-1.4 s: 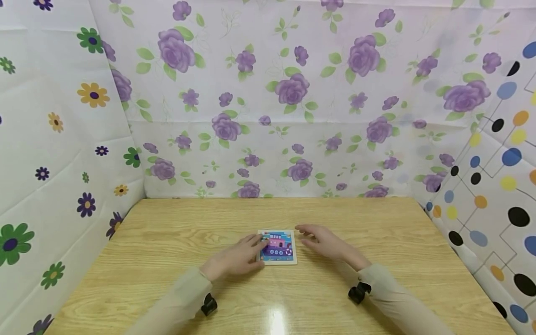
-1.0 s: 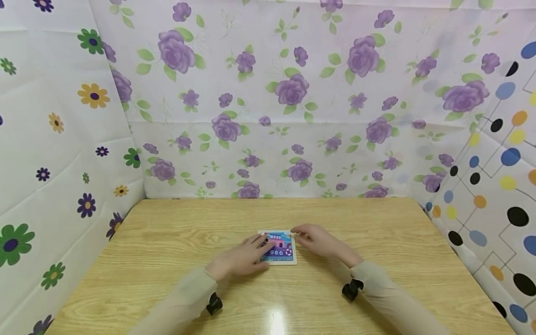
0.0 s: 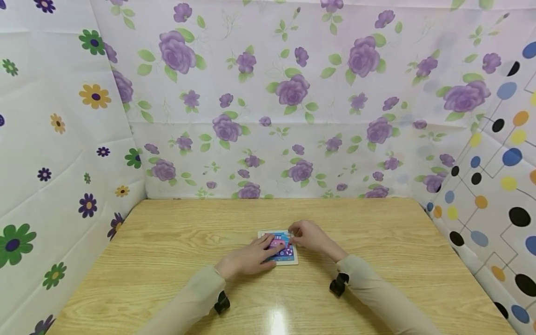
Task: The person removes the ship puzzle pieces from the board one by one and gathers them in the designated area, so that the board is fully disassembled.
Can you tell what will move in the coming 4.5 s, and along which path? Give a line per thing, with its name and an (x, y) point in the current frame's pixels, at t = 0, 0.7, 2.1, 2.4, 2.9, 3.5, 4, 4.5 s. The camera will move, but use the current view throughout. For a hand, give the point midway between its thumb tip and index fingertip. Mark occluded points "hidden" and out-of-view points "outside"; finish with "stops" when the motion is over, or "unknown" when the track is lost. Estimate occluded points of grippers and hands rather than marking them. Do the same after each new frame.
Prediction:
light blue sky puzzle piece: (286, 236) (286, 237) (290, 234) (295, 233) (304, 232) (309, 232) stops
right hand: (285, 234) (285, 237) (289, 227) (293, 226) (303, 225) (308, 226) stops

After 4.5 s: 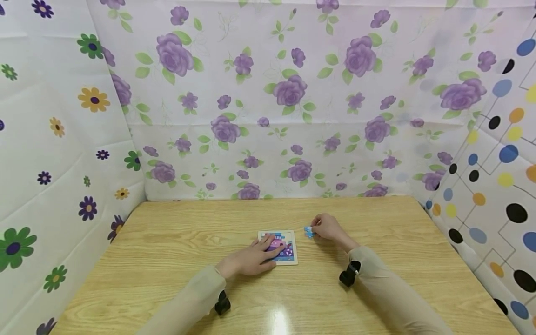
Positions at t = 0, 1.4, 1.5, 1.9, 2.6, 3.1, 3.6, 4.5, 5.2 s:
right hand: (308, 227) (306, 222) (305, 221) (297, 221) (284, 227) (282, 230) (281, 234) (279, 233) (286, 226)

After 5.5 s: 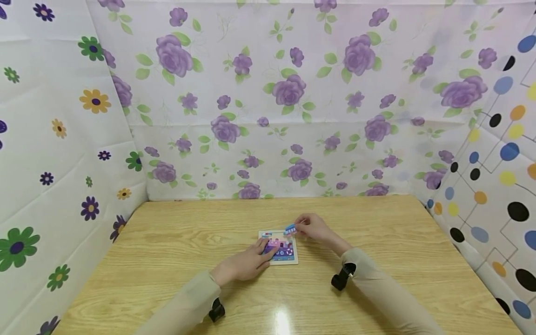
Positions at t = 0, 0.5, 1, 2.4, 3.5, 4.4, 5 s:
blue puzzle piece with cabin windows: (291, 231) (299, 229) (308, 229) (326, 229) stops
right hand: (291, 224) (299, 222) (308, 221) (326, 225) (327, 227) (323, 222) (313, 224)

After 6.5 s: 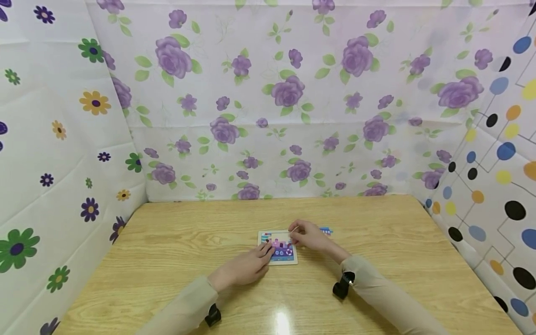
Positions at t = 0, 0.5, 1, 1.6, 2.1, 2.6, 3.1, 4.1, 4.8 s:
blue and white striped puzzle piece: (266, 238) (266, 238) (266, 238) (266, 238) (266, 238) (266, 238) (266, 238) (266, 236) (274, 230)
right hand: (286, 231) (285, 232) (280, 229) (270, 230) (269, 231) (268, 231) (269, 232) (265, 228) (274, 224)

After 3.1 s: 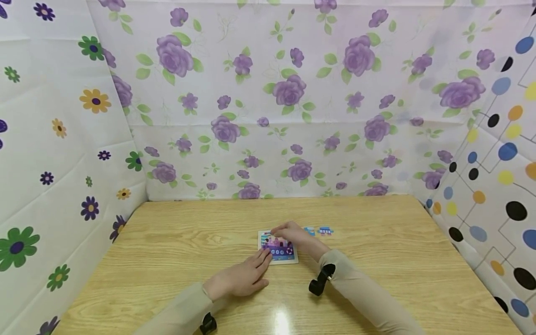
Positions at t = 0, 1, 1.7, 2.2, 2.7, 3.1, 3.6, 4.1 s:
blue and white striped puzzle piece: (266, 237) (267, 236) (274, 230) (280, 229) (288, 228) (295, 226) (304, 227) (310, 224)
right hand: (269, 232) (266, 228) (275, 223) (280, 223) (287, 222) (294, 220) (304, 221) (310, 218)

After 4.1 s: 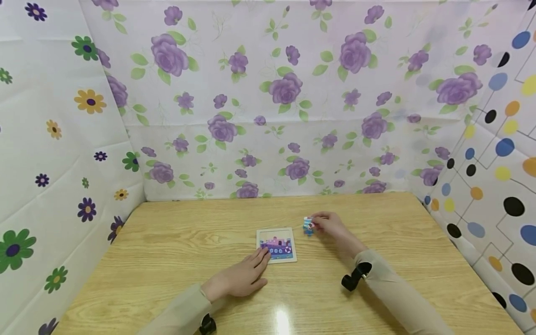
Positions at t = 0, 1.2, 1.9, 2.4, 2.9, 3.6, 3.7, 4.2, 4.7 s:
blue and white striped puzzle piece: (308, 222) (326, 220) (337, 224) (340, 226) stops
right hand: (308, 216) (325, 214) (335, 217) (337, 220) (336, 221) (337, 221) (337, 222) (338, 217) (330, 216)

